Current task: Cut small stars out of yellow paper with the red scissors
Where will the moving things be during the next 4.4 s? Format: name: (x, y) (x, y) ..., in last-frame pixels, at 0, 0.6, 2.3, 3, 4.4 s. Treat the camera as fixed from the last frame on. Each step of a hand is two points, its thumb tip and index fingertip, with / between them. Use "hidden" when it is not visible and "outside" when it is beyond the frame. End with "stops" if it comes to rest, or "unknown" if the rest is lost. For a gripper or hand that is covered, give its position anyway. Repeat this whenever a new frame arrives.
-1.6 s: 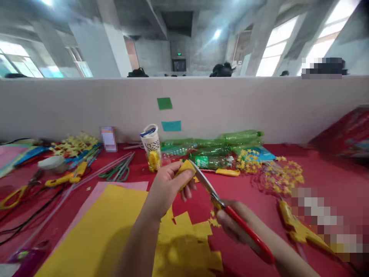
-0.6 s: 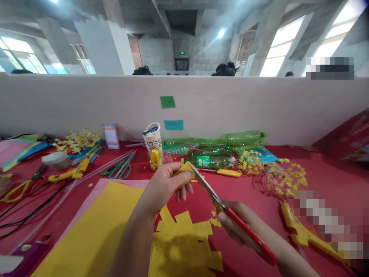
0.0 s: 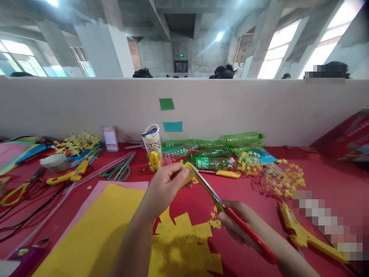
red-handled scissors: (227, 211) (227, 214) (236, 208) (225, 218) (228, 220)
yellow paper strip: (187, 172) (193, 195) (197, 195) (165, 189) (153, 168)
left hand: (190, 169)/(191, 181) (195, 172)/(198, 182) (221, 201)/(209, 202) (188, 167)/(194, 181) (186, 170)/(187, 188)
right hand: (215, 215)/(230, 227) (220, 217)/(229, 237) (225, 207)/(232, 233) (214, 217)/(219, 234) (220, 226)/(233, 243)

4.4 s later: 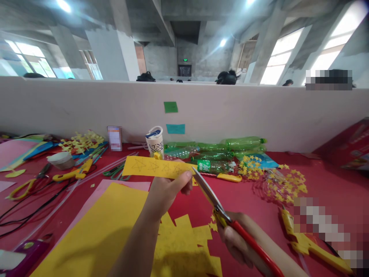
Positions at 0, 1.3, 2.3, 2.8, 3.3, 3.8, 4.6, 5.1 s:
yellow paper strip: (159, 168) (157, 165) (163, 190) (165, 190) (164, 188) (163, 162) (170, 159) (174, 158)
left hand: (189, 171)/(190, 189) (187, 174)/(186, 191) (193, 171)/(195, 189) (196, 170)/(197, 188) (197, 169)/(198, 190) (187, 167)/(191, 183) (188, 177)/(186, 187) (192, 177)/(194, 187)

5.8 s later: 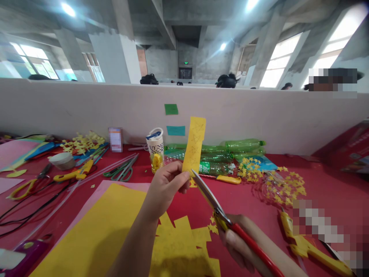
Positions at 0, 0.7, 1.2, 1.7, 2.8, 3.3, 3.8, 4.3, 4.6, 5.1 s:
yellow paper strip: (194, 146) (196, 148) (192, 147) (175, 151) (178, 151) (205, 149) (206, 151) (215, 165) stops
left hand: (187, 172)/(189, 182) (187, 173)/(187, 182) (188, 173)/(189, 182) (195, 174)/(198, 182) (196, 174)/(199, 181) (186, 169)/(187, 179) (188, 171)/(189, 180) (187, 171)/(188, 182) stops
right hand: (222, 229)/(234, 248) (221, 225)/(233, 244) (223, 226)/(234, 241) (221, 227)/(231, 246) (220, 221)/(228, 242) (223, 227)/(232, 244) (218, 223)/(230, 242) (219, 229)/(233, 248) stops

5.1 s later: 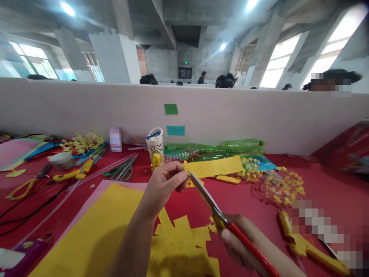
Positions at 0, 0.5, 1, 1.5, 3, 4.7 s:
yellow paper strip: (214, 167) (216, 170) (214, 169) (205, 155) (200, 160) (228, 197)
left hand: (185, 172)/(185, 182) (185, 173)/(183, 182) (185, 173)/(183, 183) (186, 173)/(185, 187) (191, 173)/(191, 188) (186, 175)/(188, 184)
right hand: (218, 230)/(232, 247) (216, 228)/(231, 248) (213, 230)/(230, 246) (221, 229)/(235, 243) (214, 222)/(229, 241) unknown

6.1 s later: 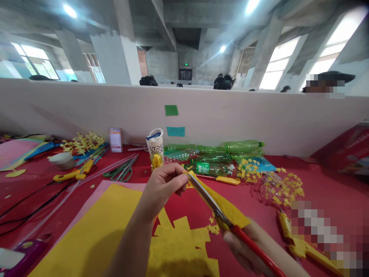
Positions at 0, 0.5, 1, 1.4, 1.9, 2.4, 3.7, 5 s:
red-handled scissors: hidden (230, 226) (229, 226) (229, 226) (226, 226) (228, 225) (266, 205) (243, 214)
yellow paper strip: (222, 202) (221, 201) (221, 194) (217, 174) (213, 174) hidden (253, 230) (205, 186)
small yellow paper star: hidden hidden hidden (189, 169) (189, 170) (190, 171) (220, 217) hidden
left hand: (187, 175)/(188, 181) (187, 175)/(187, 180) (187, 174)/(188, 185) (189, 176)/(188, 188) (190, 175)/(191, 189) (189, 175)/(190, 190) (219, 215)/(215, 223) (200, 175)/(199, 182)

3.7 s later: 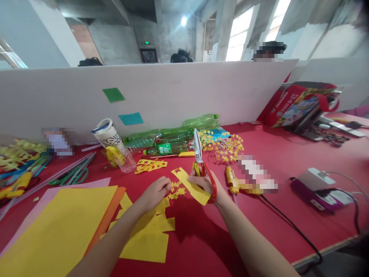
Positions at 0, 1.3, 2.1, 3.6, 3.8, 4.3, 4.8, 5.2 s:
red-handled scissors: (201, 164) (168, 175) (158, 184) stops
yellow paper strip: (191, 185) (131, 161) (122, 163) (123, 165) (123, 165) (123, 166) (122, 166) (129, 169)
left hand: (171, 184)/(168, 191) (125, 152)/(124, 159) (119, 153)/(119, 160) (121, 154)/(125, 154) (121, 154)/(124, 154) (122, 154)/(125, 152) (121, 154)/(124, 154) (117, 155)/(119, 162)
right hand: (188, 178)/(192, 178) (155, 187)/(167, 186) (144, 193)/(161, 197) (144, 188)/(162, 200) (144, 188)/(161, 200) (143, 188)/(162, 199) (142, 192)/(161, 200) (143, 192)/(163, 200)

